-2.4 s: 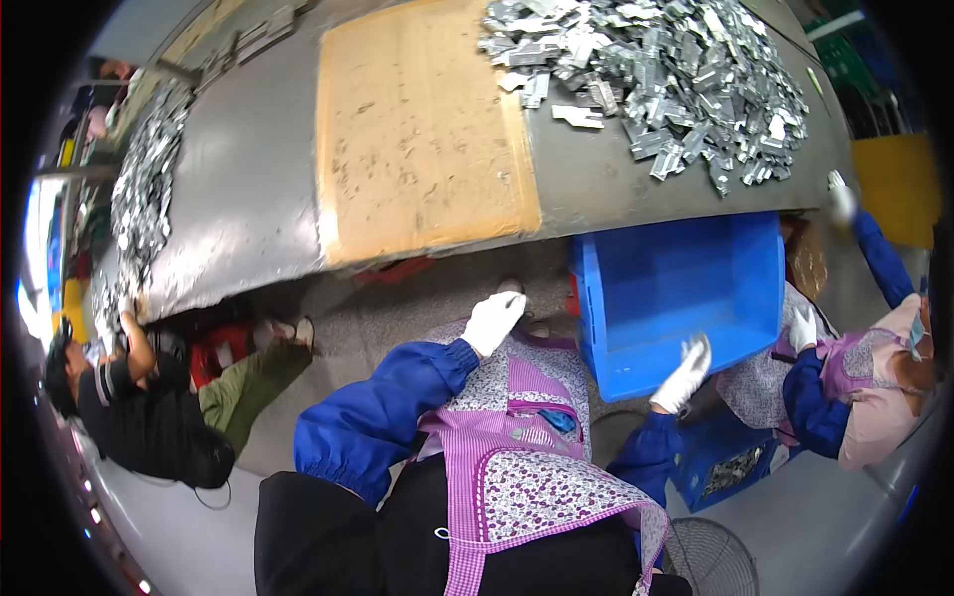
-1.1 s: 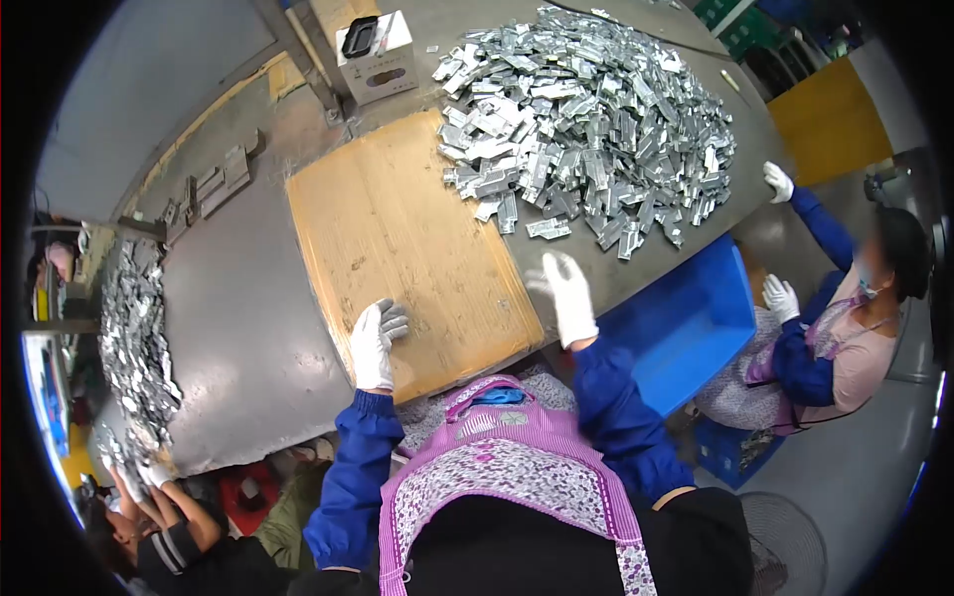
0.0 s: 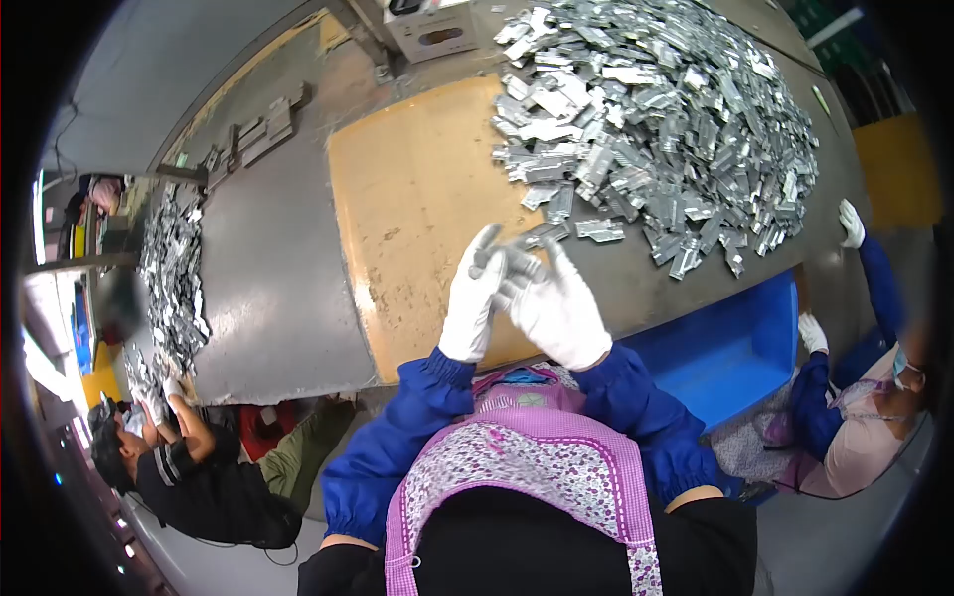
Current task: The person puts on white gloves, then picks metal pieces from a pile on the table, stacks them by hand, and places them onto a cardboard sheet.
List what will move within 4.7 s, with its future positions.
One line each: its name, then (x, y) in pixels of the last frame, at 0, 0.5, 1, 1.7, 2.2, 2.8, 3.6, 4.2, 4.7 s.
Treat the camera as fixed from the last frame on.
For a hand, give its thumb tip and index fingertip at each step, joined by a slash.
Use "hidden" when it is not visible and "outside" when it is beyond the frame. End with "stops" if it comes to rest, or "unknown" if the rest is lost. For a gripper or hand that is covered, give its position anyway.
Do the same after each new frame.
white work glove: hidden (468, 333) (304, 331) (333, 357) (352, 345) (363, 338) (373, 349) (459, 324) (460, 324)
left hand: (492, 251)/(499, 232) (403, 258)/(427, 279) (283, 302)/(307, 313) (309, 311)/(332, 327) (325, 294)/(353, 308) (322, 296)/(348, 309) (338, 295)/(364, 315) (429, 299)/(412, 285) (367, 320)/(360, 313)
right hand: (554, 244)/(508, 246) (427, 307)/(409, 278) (402, 588)/(323, 553) unknown

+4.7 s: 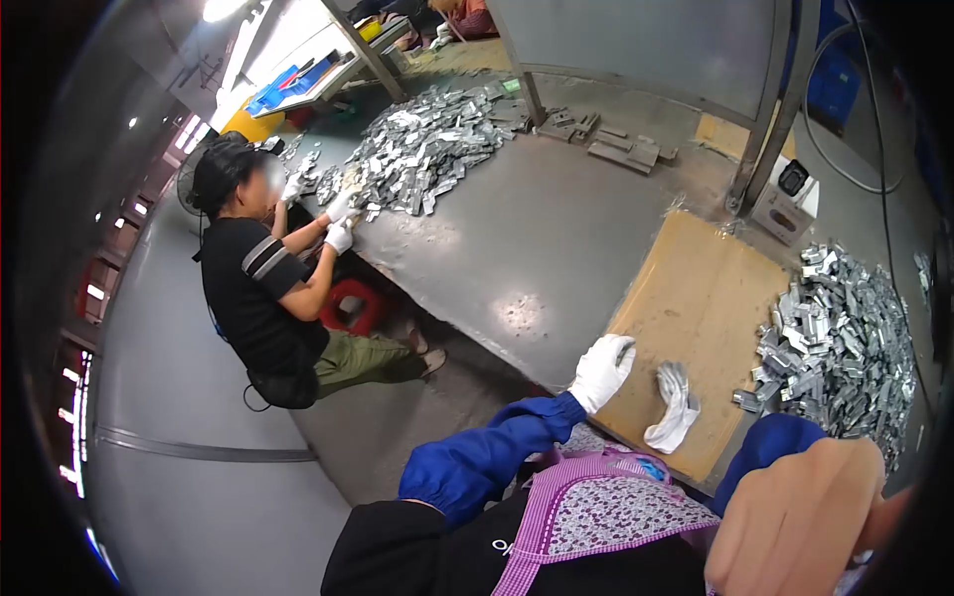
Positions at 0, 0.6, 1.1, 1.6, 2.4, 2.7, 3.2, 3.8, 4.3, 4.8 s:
white work glove: hidden hidden hidden hidden (684, 464) (672, 452) (654, 459) (641, 467) (687, 431) (687, 430)
left hand: (631, 352)/(631, 342) (642, 361)/(643, 352) (648, 368)/(650, 361) (697, 368)/(712, 370) (737, 472)/(750, 472) (728, 454)/(745, 456) (690, 452)/(714, 442) (677, 482)/(704, 470) (502, 475)/(504, 470) (503, 493)/(502, 488)

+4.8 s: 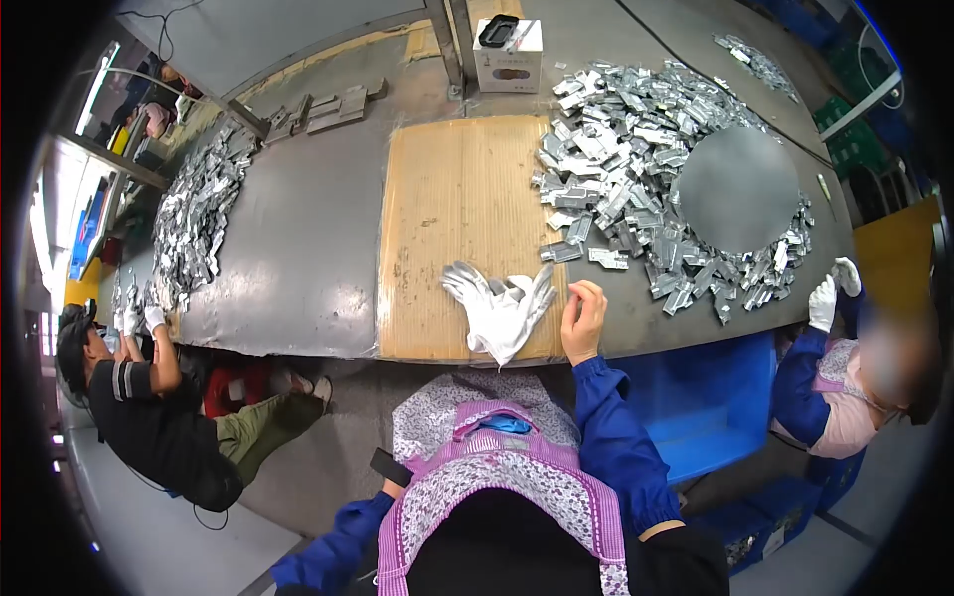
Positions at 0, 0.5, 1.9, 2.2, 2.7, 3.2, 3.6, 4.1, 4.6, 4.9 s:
left hand: (411, 468)/(412, 464) (414, 470)/(415, 468) (427, 485)/(433, 483) (440, 475)/(438, 469) (437, 471)/(431, 483) (434, 471)/(421, 478) (427, 485)/(414, 487) (428, 492)/(412, 494) (428, 493)/(417, 496) (426, 495)/(417, 501)
right hand: (572, 298)/(574, 285) (569, 298)/(569, 288) (503, 351)/(493, 348) (413, 410)/(397, 405) (423, 457)/(414, 452) (435, 449)/(415, 449) (416, 452)/(400, 450) stops

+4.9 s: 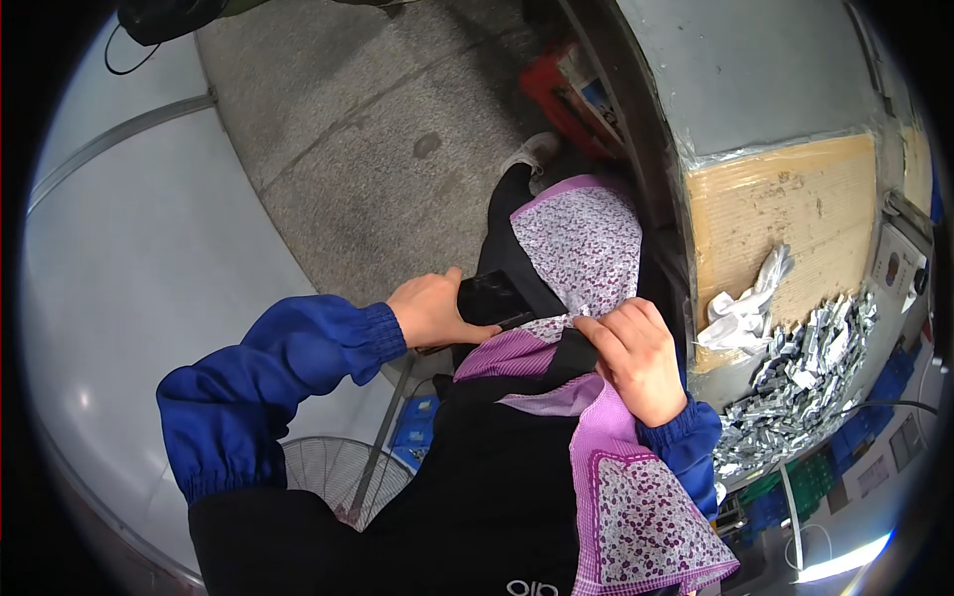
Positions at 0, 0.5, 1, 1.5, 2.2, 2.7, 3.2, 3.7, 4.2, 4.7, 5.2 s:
white work glove: (736, 325) (736, 325) (736, 325) (738, 332) (735, 410) (729, 406) (750, 393) (764, 407) (795, 409) (782, 439) hidden
left hand: (495, 339)/(444, 294) (535, 310)/(485, 267) (499, 249)/(507, 240) (720, 186)/(707, 179) (744, 441)/(750, 427) (745, 417)/(740, 400) (761, 408)/(757, 389) (786, 410)/(774, 400) (829, 425)/(813, 416) (763, 480)/(767, 465) (748, 416)/(752, 418)
right hand: (594, 348)/(584, 320) (587, 347)/(580, 321) (656, 301)/(671, 285) (724, 358)/(733, 366) (714, 446)/(713, 449) (725, 471)/(720, 470) (719, 463)/(717, 463) (726, 490)/(723, 488) (755, 483)/(750, 479) (752, 486)/(750, 482) (745, 478)/(740, 481)

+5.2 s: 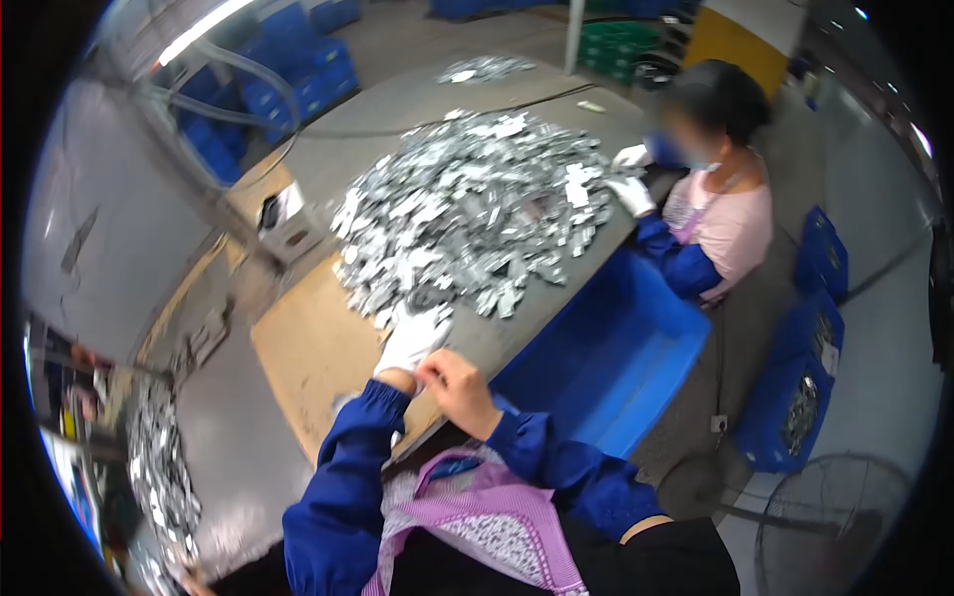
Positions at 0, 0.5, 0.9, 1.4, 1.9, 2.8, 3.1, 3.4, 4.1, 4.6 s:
left hand: (440, 338)/(444, 323) (452, 374)/(445, 331) (455, 389)/(440, 387) (385, 441)/(378, 436) (338, 467)/(334, 456) (403, 590)/(401, 565) (393, 571)/(396, 557) (375, 562)/(383, 566) (437, 568)/(421, 546) (440, 550)/(432, 540)
right hand: (423, 369)/(432, 367) (418, 393)/(422, 399) (400, 460)/(398, 463) (390, 481)/(389, 474) (428, 467)/(430, 456) (525, 526)/(501, 505) (497, 511)/(495, 503) (538, 493)/(527, 493) (458, 531)/(445, 526) (406, 521)/(421, 530)

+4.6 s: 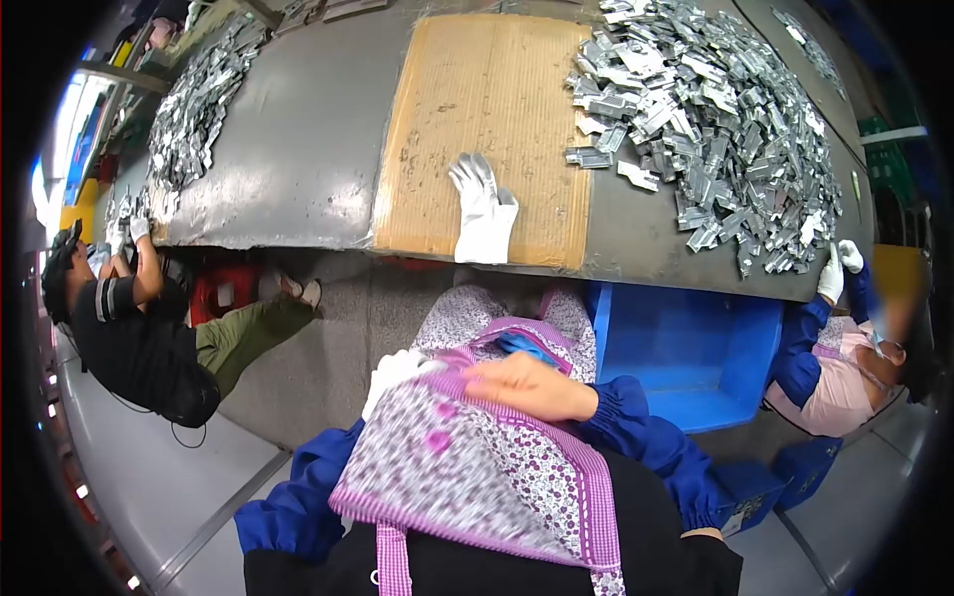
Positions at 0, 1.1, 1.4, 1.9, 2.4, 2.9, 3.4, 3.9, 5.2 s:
white work glove: (483, 210) (536, 205) (579, 178) (668, 192) (708, 188) (684, 188) (684, 199) hidden hidden
left hand: (431, 386)/(431, 367) (546, 233)/(550, 227) (594, 222)/(617, 207) (640, 264)/(646, 257) (673, 264)/(678, 254) (669, 248)/(666, 241) (662, 239)/(661, 225) (622, 141)/(617, 147) (655, 279)/(653, 261)
right hand: (470, 387)/(468, 397) (538, 221)/(542, 205) (607, 202)/(584, 176) (689, 206)/(686, 183) (727, 200)/(722, 165) (690, 194)/(683, 167) (707, 181)/(686, 148) (626, 131)/(639, 108) (722, 185)/(732, 154)

